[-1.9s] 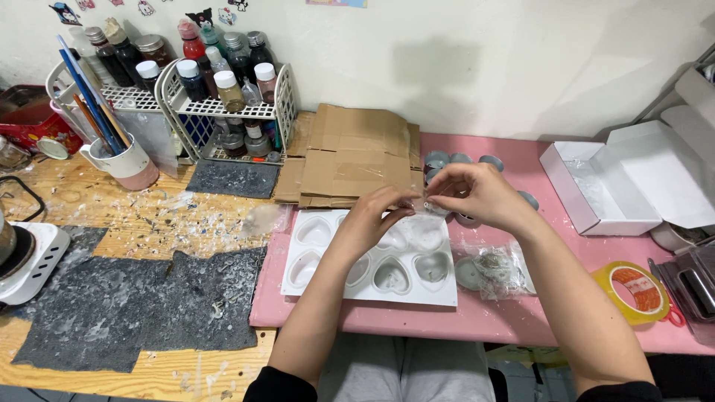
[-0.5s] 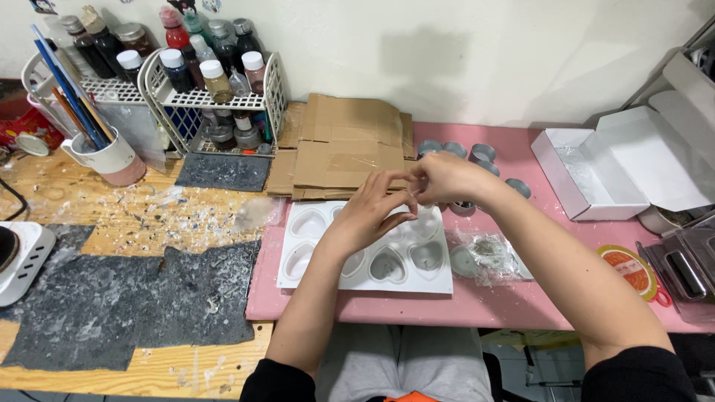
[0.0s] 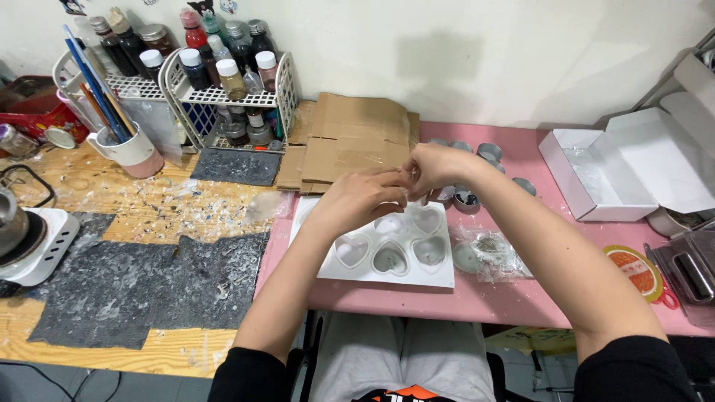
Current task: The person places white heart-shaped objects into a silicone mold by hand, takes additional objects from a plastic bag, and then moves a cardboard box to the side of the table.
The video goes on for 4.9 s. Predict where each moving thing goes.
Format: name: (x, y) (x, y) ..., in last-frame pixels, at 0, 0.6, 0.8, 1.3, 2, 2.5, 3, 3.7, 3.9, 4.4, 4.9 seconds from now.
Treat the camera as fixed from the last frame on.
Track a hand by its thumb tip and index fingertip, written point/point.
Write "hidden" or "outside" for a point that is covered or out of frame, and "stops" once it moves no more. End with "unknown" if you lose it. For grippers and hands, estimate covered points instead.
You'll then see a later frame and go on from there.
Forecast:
pale gray heart-shaped candle: (429, 250) (429, 250) (431, 251) (433, 178) (399, 192) hidden hidden (391, 220) (392, 220) (395, 229) (397, 213)
small clear plastic bag: (414, 208) (397, 197) (398, 196) (397, 200) (397, 211) (400, 216) (400, 217) (398, 219) (398, 219) (400, 226) (400, 217)
left hand: (400, 212)/(399, 204) (388, 208)/(386, 200) (387, 207)/(385, 199) (389, 211)/(388, 205) (388, 218)/(389, 209) (389, 225)/(391, 218) (392, 225)/(395, 218) (391, 218)/(391, 209) (392, 217)/(393, 209) (392, 216)/(395, 208) (398, 204)/(398, 194)
right hand: (410, 197)/(413, 191) (442, 210)/(442, 193) (437, 254)/(428, 236) (453, 185)/(451, 152) (421, 193)/(423, 181) (407, 207)/(401, 194) (399, 206)/(393, 196) (407, 214)/(409, 201) (415, 216)/(417, 208) (421, 220)/(419, 211) (422, 207)/(422, 167)

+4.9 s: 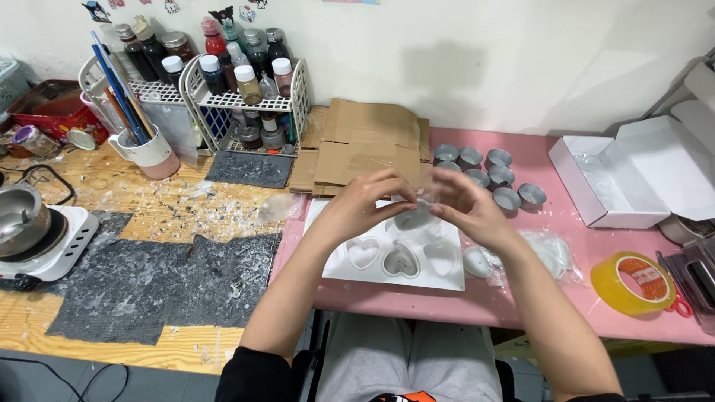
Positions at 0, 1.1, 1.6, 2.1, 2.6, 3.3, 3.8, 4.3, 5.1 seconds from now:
pale gray heart-shaped candle: (412, 218) (417, 199) (421, 210) (423, 207) (419, 211) (419, 206) (423, 207) (428, 201) (584, 253)
small clear plastic bag: (413, 222) (417, 207) (421, 209) (424, 208) (420, 212) (420, 209) (424, 210) (429, 201) (583, 255)
left hand: (412, 209)/(411, 199) (406, 183)/(411, 181) (406, 186)/(415, 179) (404, 190)/(418, 191) (416, 195)/(415, 184) (409, 189)/(416, 184) (409, 190)/(415, 185) (417, 197)/(418, 177) (458, 253)/(463, 235)
right hand: (435, 212)/(435, 173) (437, 186)/(433, 180) (446, 190)/(441, 180) (454, 197)/(441, 194) (433, 201)/(432, 189) (438, 196)/(433, 184) (443, 194)/(440, 175) (446, 193)/(441, 186) (608, 254)/(615, 250)

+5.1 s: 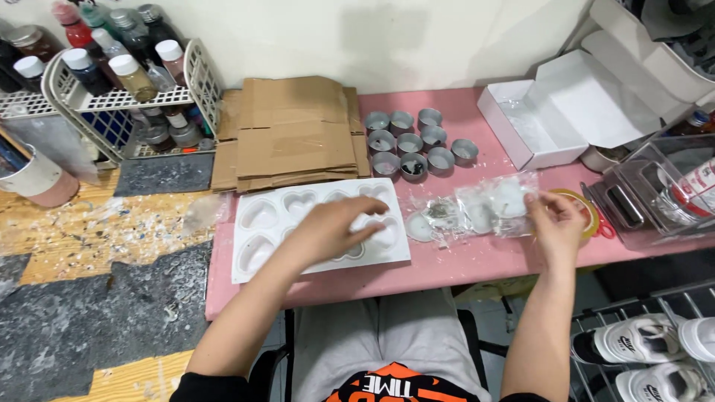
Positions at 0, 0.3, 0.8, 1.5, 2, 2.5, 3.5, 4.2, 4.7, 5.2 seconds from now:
pale gray heart-shaped candle: (508, 200) (459, 204) (463, 203) (455, 208) stops
pale gray heart-shaped candle: (331, 244) (331, 244) (331, 244) (331, 244) (331, 244) (331, 244) (328, 243) (327, 250) (331, 232) (348, 237)
small clear plastic bag: (508, 202) (463, 205) (466, 205) (459, 210) stops
white silicone heart mold: (318, 229) (318, 229) (318, 229) (311, 229) (315, 229) (316, 229) (313, 230) (304, 231) stops
left hand: (380, 229)/(383, 209) (421, 274)/(424, 252) (418, 285)/(419, 252) (324, 252)/(318, 229) (331, 257)/(322, 228) (333, 259)/(324, 224) (329, 259)/(324, 229) (326, 252)/(328, 240) (327, 224)/(323, 220) (339, 230)/(344, 228)
right hand: (530, 197)/(536, 192) (474, 198)/(482, 195) (451, 218)/(458, 206) (389, 256)/(387, 271) (357, 254)/(368, 231) (356, 254)/(366, 232) (365, 246)/(353, 231) (368, 256)/(384, 228) (354, 270)/(351, 243) (364, 235)/(360, 225)

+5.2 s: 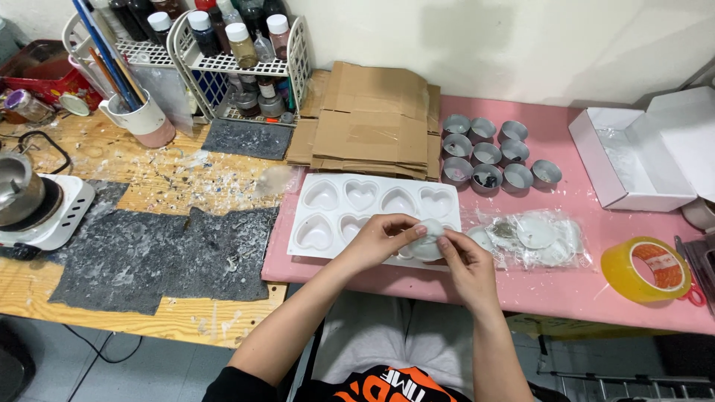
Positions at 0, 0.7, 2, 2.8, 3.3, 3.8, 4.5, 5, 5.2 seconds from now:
pale gray heart-shaped candle: (426, 240) (422, 236) (457, 227) stops
small clear plastic bag: hidden hidden hidden hidden (644, 157) (630, 125) (505, 181) (499, 193) (498, 193)
left hand: (422, 231)/(424, 230) (412, 227)/(415, 219) (443, 257)/(442, 228) (438, 251)/(435, 235) (439, 246)/(437, 230) (520, 204)/(513, 168) (490, 172)/(479, 135) (499, 180)/(509, 163) (497, 177)/(505, 164)
right hand: (444, 242)/(439, 231) (437, 229)/(432, 219) (625, 177)/(649, 164) (624, 181)/(615, 172) (657, 152)/(668, 146) (665, 136)/(672, 125) (510, 185)/(515, 161) (504, 193)/(501, 178) (501, 192)/(499, 179)

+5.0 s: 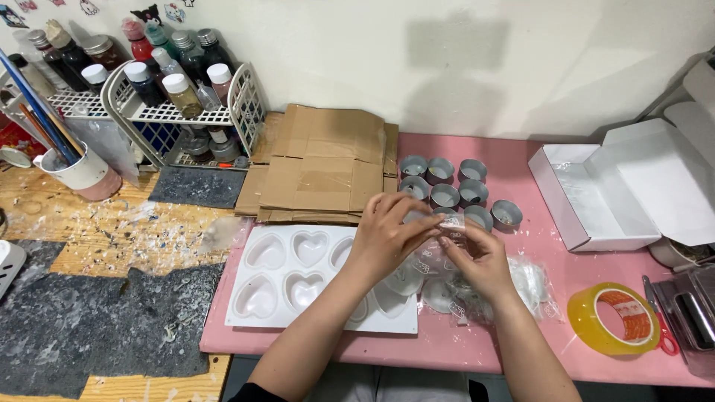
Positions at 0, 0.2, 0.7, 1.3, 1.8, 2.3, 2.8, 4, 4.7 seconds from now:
small clear plastic bag: (437, 246) (435, 247) (438, 240) (436, 243) (438, 251) (436, 244) (438, 239) (443, 246) (451, 258)
left hand: (432, 235)/(439, 218) (428, 233)/(435, 220) (441, 241)/(434, 200) (426, 227)/(436, 209) (436, 238)/(437, 223) (420, 219)/(417, 218) (416, 217)/(409, 196) (430, 237)/(434, 223) (434, 269)/(431, 262)
right hand: (445, 243)/(442, 227) (443, 242)/(440, 228) (446, 239)/(445, 221) (457, 234)/(453, 222) (449, 240)/(444, 231) (453, 237)/(450, 226) (465, 224)/(465, 213) (465, 228)/(462, 226) (458, 231)/(462, 231)

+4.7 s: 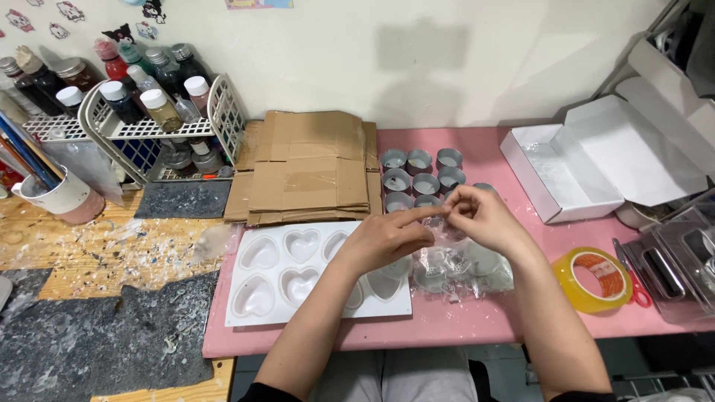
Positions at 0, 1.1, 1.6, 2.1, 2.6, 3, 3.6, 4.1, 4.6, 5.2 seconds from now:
pale gray heart-shaped candle: (397, 265) (397, 265) (395, 265) (460, 215) (430, 232) (431, 233) (437, 242) (436, 249) (437, 250) (434, 259)
small clear plastic bag: (440, 237) (441, 253) (410, 216) (421, 231) (435, 252) (436, 253) (436, 258) (433, 265) stops
left hand: (426, 247)/(422, 240) (429, 256)/(425, 248) (400, 225)/(394, 216) (413, 242)/(409, 233) (418, 262)/(418, 253) (420, 261)/(422, 254) (419, 263)/(422, 255) (418, 267)/(421, 259) (419, 266)/(417, 259) (416, 259)/(416, 252)
right hand: (445, 212)/(448, 213) (441, 227)/(453, 211) (408, 268)/(411, 259) (481, 229)/(484, 216) (448, 228)/(444, 214) (449, 229)/(426, 218) (449, 234)/(424, 225) (443, 240)/(427, 231) (450, 245)/(426, 237) (435, 253)/(424, 241)

